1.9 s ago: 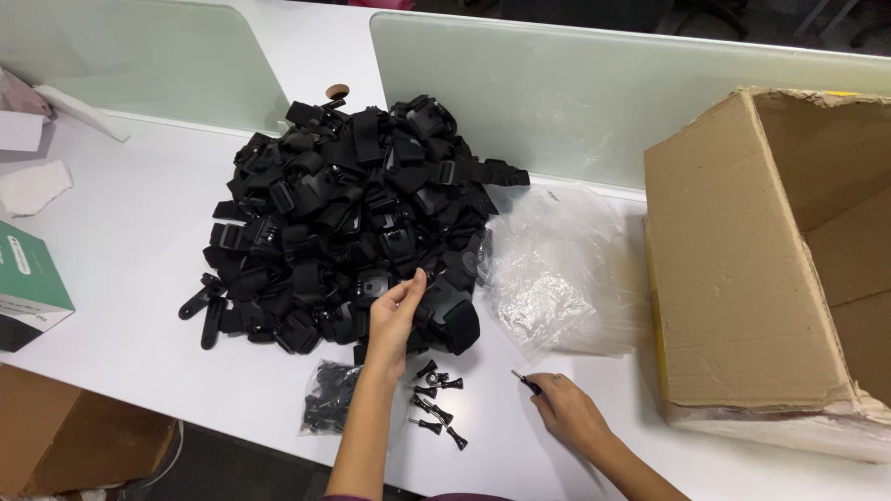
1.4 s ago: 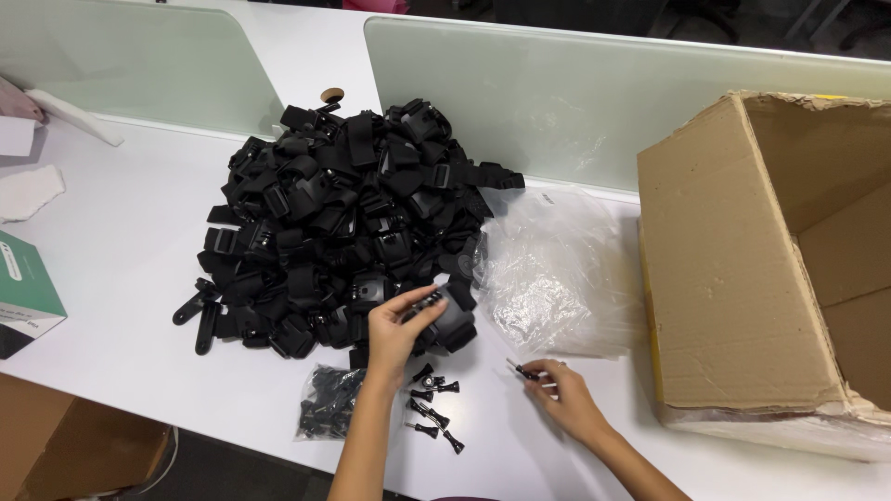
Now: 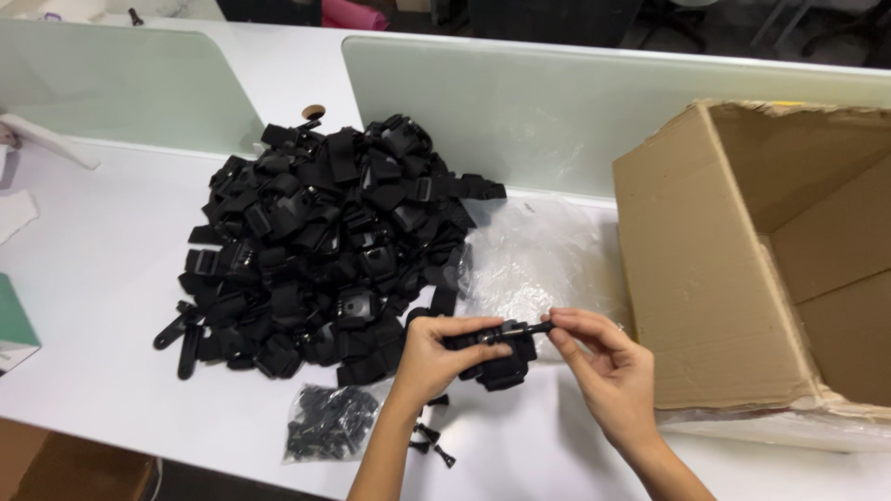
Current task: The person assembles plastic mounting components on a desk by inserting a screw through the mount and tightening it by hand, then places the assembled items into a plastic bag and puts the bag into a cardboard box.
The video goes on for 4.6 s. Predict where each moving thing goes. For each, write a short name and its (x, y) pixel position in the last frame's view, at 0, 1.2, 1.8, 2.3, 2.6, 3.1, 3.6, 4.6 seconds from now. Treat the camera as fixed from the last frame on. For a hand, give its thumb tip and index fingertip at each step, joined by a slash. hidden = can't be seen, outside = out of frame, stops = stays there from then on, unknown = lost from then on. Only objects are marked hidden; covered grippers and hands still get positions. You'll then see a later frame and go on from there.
black head strap mount: (498, 355) (495, 375) (487, 375) (488, 376) (488, 378) (490, 380) (495, 380) (498, 379)
black thumb screw: (533, 328) (525, 349) (518, 349) (519, 352) (518, 354) (523, 355) stops
left hand: (500, 352)/(499, 322) (506, 361)/(509, 341) (499, 359)/(501, 341) (502, 363)/(503, 342) (500, 363)/(501, 344) (503, 365)/(505, 344) stops
right hand: (559, 340)/(555, 318) (541, 348)/(542, 361) (532, 361)/(526, 345) (534, 344)/(525, 357) (527, 371)/(531, 341) (521, 368)/(524, 351) (536, 336)/(538, 365) (539, 352)/(536, 356)

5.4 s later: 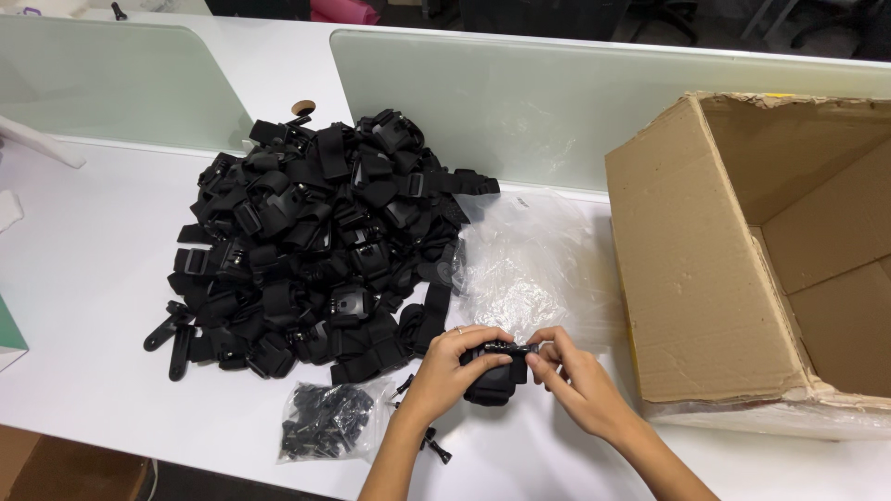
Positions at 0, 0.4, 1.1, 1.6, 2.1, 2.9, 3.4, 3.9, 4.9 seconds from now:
black head strap mount: (493, 376) (493, 376) (495, 377) (496, 377) (498, 384) (496, 386) (497, 390) (500, 392) (510, 365)
left hand: (508, 362)/(509, 340) (508, 362)/(509, 341) (508, 362)/(510, 341) (509, 363)/(511, 341) (512, 368)/(514, 345) (512, 372)/(515, 348) (511, 369)/(513, 347) (517, 372)/(515, 348) (493, 351)/(491, 345)
right hand: (535, 356)/(532, 350) (534, 359)/(536, 348) (533, 362)/(534, 347) (542, 358)/(537, 345) (545, 344)/(546, 379) (540, 348)/(552, 388) (538, 363)/(537, 358) (542, 354)/(544, 381) (541, 364)/(532, 371)

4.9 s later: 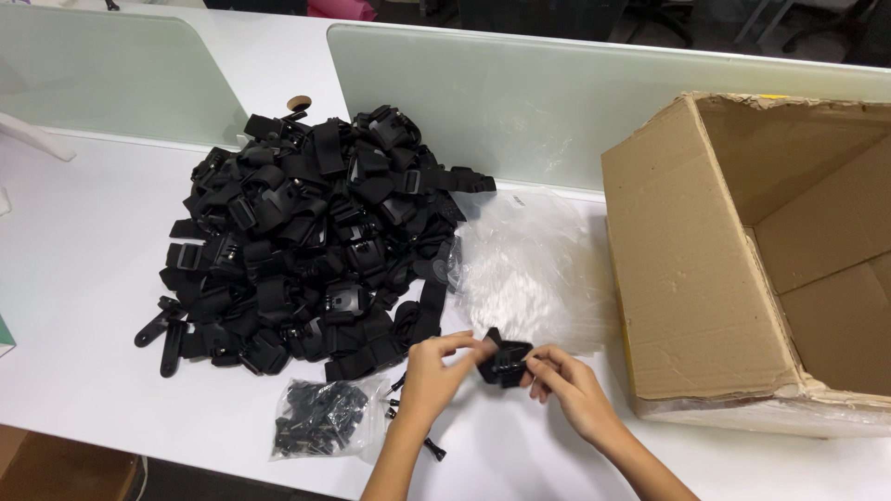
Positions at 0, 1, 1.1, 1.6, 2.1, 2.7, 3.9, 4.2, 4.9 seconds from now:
black head strap mount: (504, 362) (497, 344) (498, 346) (494, 363) (491, 363) (495, 360) (486, 346) (478, 339) (497, 370)
left hand: (487, 348)/(485, 342) (478, 351)/(479, 336) (478, 350)/(479, 336) (493, 364)/(481, 360) (487, 362)/(476, 361) (481, 374)/(472, 358) (494, 367)/(493, 373) (469, 361)/(467, 363) (483, 375)/(472, 338)
right hand: (535, 362)/(525, 368) (518, 377)/(534, 345) (526, 375)/(534, 334) (504, 416)/(507, 351) (523, 365)/(526, 355) (518, 356)/(521, 330) (500, 369)/(503, 363) (532, 347)/(535, 337) (547, 383)/(525, 338)

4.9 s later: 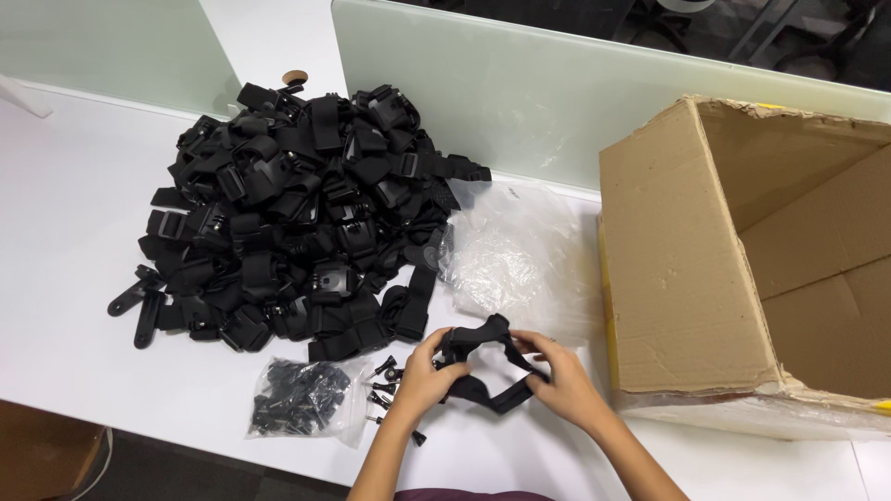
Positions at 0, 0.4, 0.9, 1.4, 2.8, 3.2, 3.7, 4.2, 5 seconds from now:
black head strap mount: (483, 362) (468, 377) (475, 379) (476, 370) (484, 373) (480, 367) (465, 376) (470, 377) (472, 385)
left hand: (468, 366)/(459, 329) (486, 358)/(471, 342) (499, 371)/(481, 344) (467, 355)/(443, 322) (489, 373)/(488, 349) (474, 379)/(464, 340) (453, 361)/(468, 355) (465, 365)/(469, 351) (486, 370)/(486, 366)
right hand: (531, 378)/(512, 332) (508, 366)/(497, 345) (501, 371)/(494, 347) (513, 359)/(512, 344) (501, 360)/(509, 361) (490, 377)/(503, 374) (486, 374)/(478, 368) (497, 378)/(492, 394) (503, 376)/(499, 368)

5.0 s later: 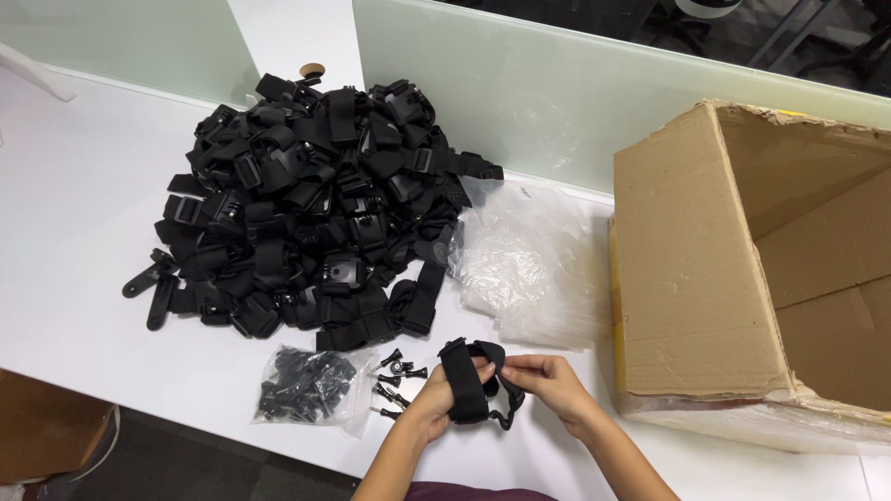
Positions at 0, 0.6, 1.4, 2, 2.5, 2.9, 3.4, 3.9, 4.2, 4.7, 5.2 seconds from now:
black head strap mount: (476, 381) (479, 381) (499, 371) (498, 379) (494, 367) (486, 365) (486, 349) (511, 364) (509, 362) (513, 354) (480, 367)
black thumb screw: hidden hidden hidden (509, 344) (508, 334) (496, 313) (507, 304) (534, 344) (530, 340) hidden hidden
left hand: (491, 366)/(491, 363) (491, 366)/(493, 360) (469, 358)/(479, 356) (492, 376)/(504, 368) (476, 364)/(486, 370) (483, 369)/(492, 354) (494, 366)/(502, 350) (486, 373)/(507, 365) (480, 344)/(505, 364) (493, 351)/(485, 322) (461, 336)/(477, 311)
right hand: (508, 373)/(504, 365) (506, 366)/(508, 368) (521, 355)/(517, 367) (510, 369)/(514, 371) (524, 367)/(519, 376) (515, 378)/(514, 385) (520, 382)/(499, 385) (533, 380)/(521, 373) (531, 369)/(521, 375) (503, 371)/(506, 360) (498, 392)/(495, 365)

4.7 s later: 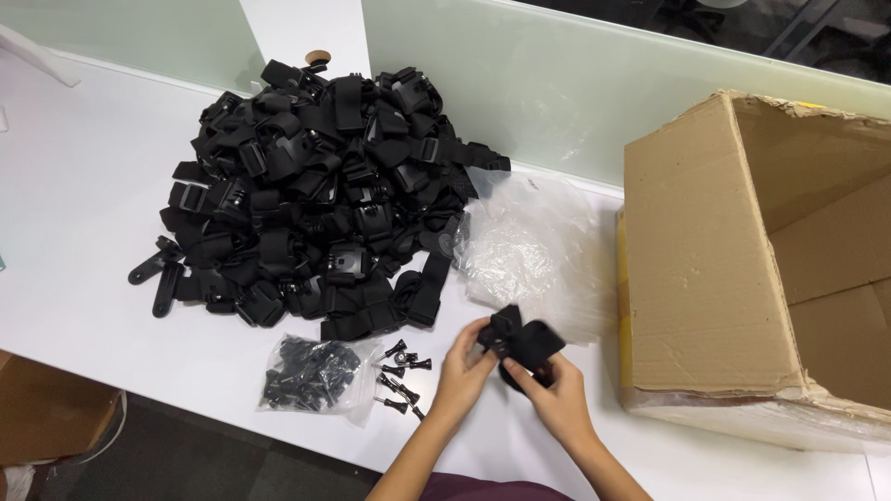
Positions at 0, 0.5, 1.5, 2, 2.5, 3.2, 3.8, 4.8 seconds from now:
black head strap mount: (519, 348) (486, 361) (502, 369) (516, 383) (527, 378) (582, 398) (577, 395) (557, 415)
clear plastic bag: hidden hidden hidden hidden hidden (534, 257) (553, 264) (474, 367)
left hand: (499, 345)/(491, 315) (467, 329)/(483, 304) (492, 356)/(498, 320) (518, 386)/(513, 342) (529, 402)/(544, 364) (553, 303)/(565, 282) (560, 295)/(570, 287) (460, 332)/(462, 323)
right hand: (509, 364)/(512, 354) (504, 386)/(501, 359) (498, 396)/(508, 375) (526, 373)/(544, 368) (542, 375)/(520, 381) (607, 393)/(588, 390) (599, 389)/(583, 388) (562, 379)/(550, 386)

